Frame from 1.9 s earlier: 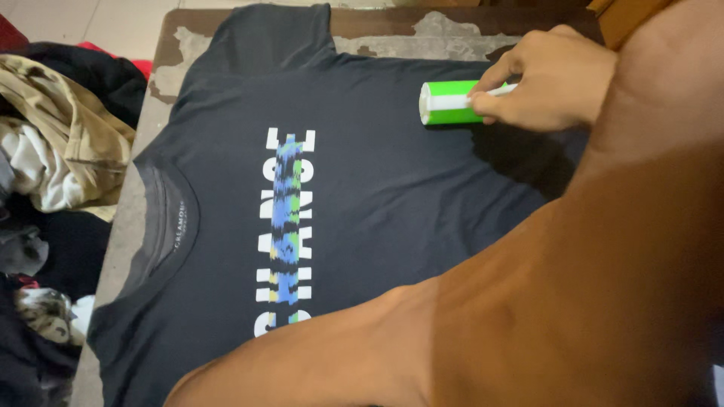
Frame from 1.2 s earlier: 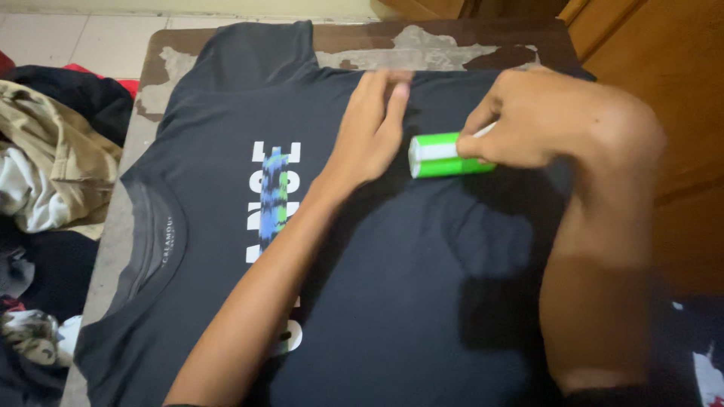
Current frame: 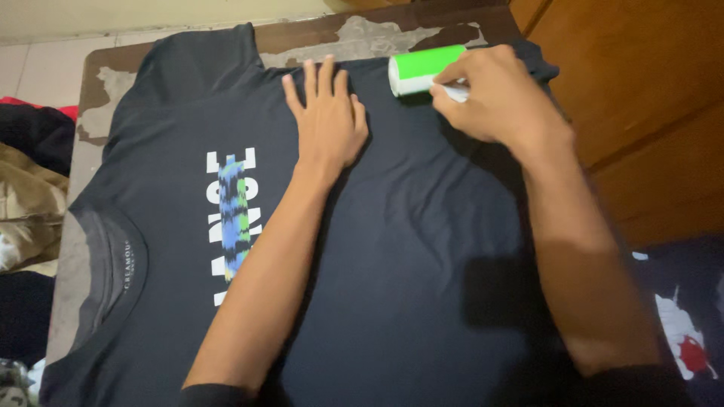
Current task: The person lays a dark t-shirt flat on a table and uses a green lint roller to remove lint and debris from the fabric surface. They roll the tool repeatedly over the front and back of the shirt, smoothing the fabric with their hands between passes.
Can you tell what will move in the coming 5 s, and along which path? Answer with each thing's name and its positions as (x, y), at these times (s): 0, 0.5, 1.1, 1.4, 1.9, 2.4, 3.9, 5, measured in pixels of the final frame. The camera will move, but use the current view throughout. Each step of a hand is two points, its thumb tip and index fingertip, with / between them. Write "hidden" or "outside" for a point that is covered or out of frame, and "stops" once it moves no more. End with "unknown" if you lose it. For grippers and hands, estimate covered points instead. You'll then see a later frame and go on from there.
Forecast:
green lint roller: (429, 71) (467, 132) (503, 135) (483, 55) (522, 47) (539, 44) (528, 18) (551, 127)
left hand: (357, 101)/(346, 70) (410, 139)/(404, 98) (424, 147)/(419, 112) (498, 210)/(489, 193) (524, 213)/(513, 205) (597, 199)/(596, 198) (450, 88)/(447, 49) (458, 93)/(450, 50)
right hand: (436, 91)/(439, 74) (488, 127)/(496, 118) (535, 129)/(548, 120) (497, 76)/(501, 60) (556, 42)/(566, 28) (572, 40)/(580, 23) (531, 43)/(541, 27) (587, 104)/(588, 90)

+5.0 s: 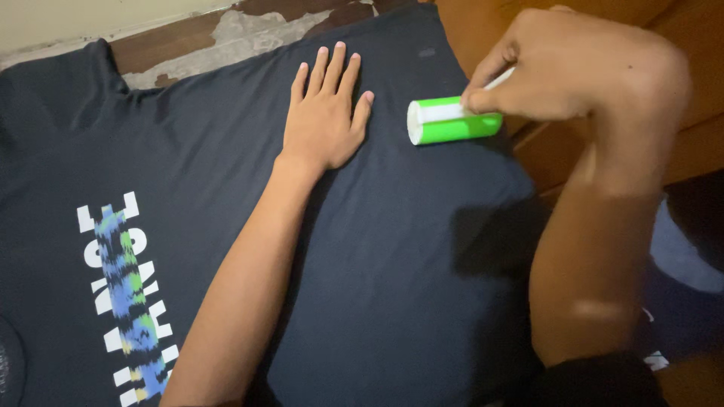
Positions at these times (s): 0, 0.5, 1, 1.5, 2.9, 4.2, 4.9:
green lint roller: (454, 120) (436, 89) (387, 74) (390, 98) (387, 57) (370, 97) (360, 87)
left hand: (366, 97)/(351, 56) (353, 91)/(316, 52) (338, 116)/(308, 75) (317, 152)/(307, 106) (322, 149)/(311, 106) (314, 145)/(294, 105) (312, 143)/(291, 102)
right hand: (479, 95)/(478, 82) (464, 80)/(462, 71) (397, 74)/(401, 60) (416, 94)/(414, 80) (400, 78)/(402, 59) (392, 103)/(395, 85) (381, 98)/(379, 86)

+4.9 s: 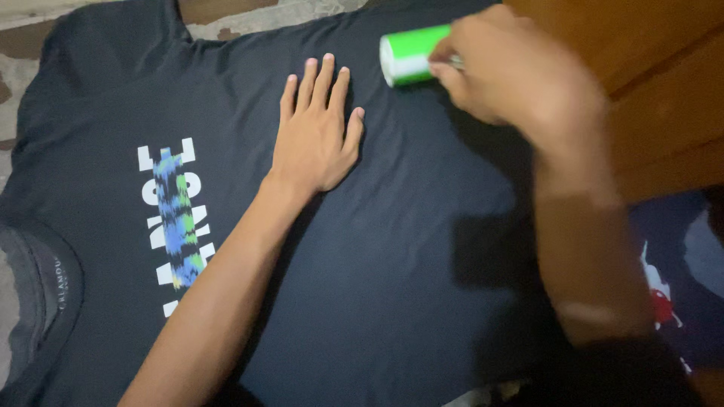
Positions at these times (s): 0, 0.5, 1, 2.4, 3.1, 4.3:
green lint roller: (416, 55) (432, 132) (384, 76) (401, 127) (349, 83) (372, 175)
left hand: (357, 113)/(340, 67) (353, 109)/(331, 63) (337, 102)/(298, 60) (306, 168)/(277, 129) (283, 158)/(254, 121) (276, 151)/(235, 113)
right hand: (439, 69)/(437, 56) (468, 112)/(464, 97) (407, 95)/(404, 75) (421, 120)/(413, 109) (356, 110)/(356, 91) (401, 160)/(393, 149)

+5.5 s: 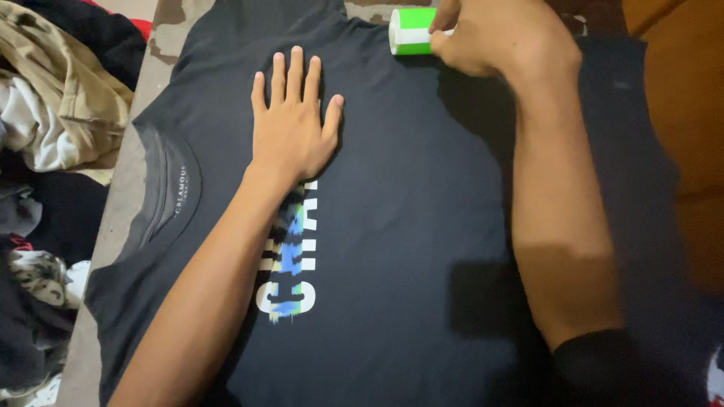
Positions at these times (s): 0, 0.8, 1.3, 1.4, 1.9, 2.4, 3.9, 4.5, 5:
green lint roller: (416, 31) (361, 28) (368, 73) (359, 52) (384, 134) (423, 211) (446, 299) (510, 339) (511, 344)
left hand: (337, 100)/(312, 56) (323, 92)/(313, 54) (325, 97)/(314, 62) (325, 98)/(315, 63) (324, 102)/(312, 67) (348, 162)/(334, 124) (381, 290)/(378, 238) (442, 378)/(426, 284) (441, 363)/(414, 277)
right hand: (446, 43)/(445, 25) (371, 52)/(372, 33) (388, 86)/(387, 68) (374, 78)/(372, 61) (406, 144)/(404, 126) (447, 222)/(444, 208) (454, 369)/(449, 333) (541, 396)/(533, 373) (526, 401)/(520, 363)

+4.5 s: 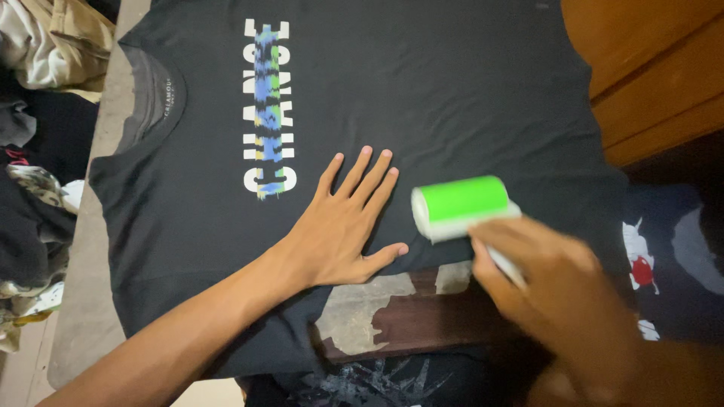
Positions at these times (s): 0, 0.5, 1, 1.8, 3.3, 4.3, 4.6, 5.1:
green lint roller: (462, 208) (462, 208) (434, 97) (415, 99) hidden (436, 146) (429, 107) (427, 142)
left hand: (403, 249)/(389, 172) (402, 239)/(377, 168) (374, 129)/(363, 82) (366, 75)/(347, 24) (360, 8)/outside (370, 88)/(358, 41) (377, 105)/(366, 48) (380, 120)/(372, 72)
right hand: (484, 250)/(479, 234) (472, 250)/(468, 224) (438, 137)/(438, 126) (438, 115)/(436, 101) outside (475, 167)/(471, 149) (434, 150)/(431, 134) (433, 192)/(432, 174)

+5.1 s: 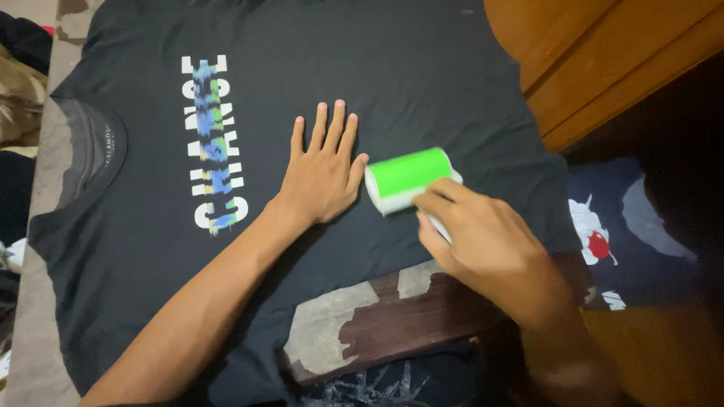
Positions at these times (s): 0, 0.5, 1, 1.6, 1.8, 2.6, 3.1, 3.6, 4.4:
green lint roller: (409, 179) (454, 219) (438, 164) (430, 108) (439, 142) (423, 83) (421, 32) outside outside
left hand: (361, 160)/(350, 117) (372, 163)/(374, 130) (375, 160)/(366, 120) (377, 158)/(360, 112) (378, 156)/(361, 111) (382, 132)/(366, 84) (375, 59)/(366, 17) (378, 26)/outside (380, 16)/outside
right hand: (420, 223)/(417, 207) (470, 267)/(466, 236) (449, 204)/(447, 188) (438, 138)/(439, 123) (450, 171)/(448, 153) (446, 104)/(442, 89) (442, 56)/(437, 38) (441, 5)/outside outside

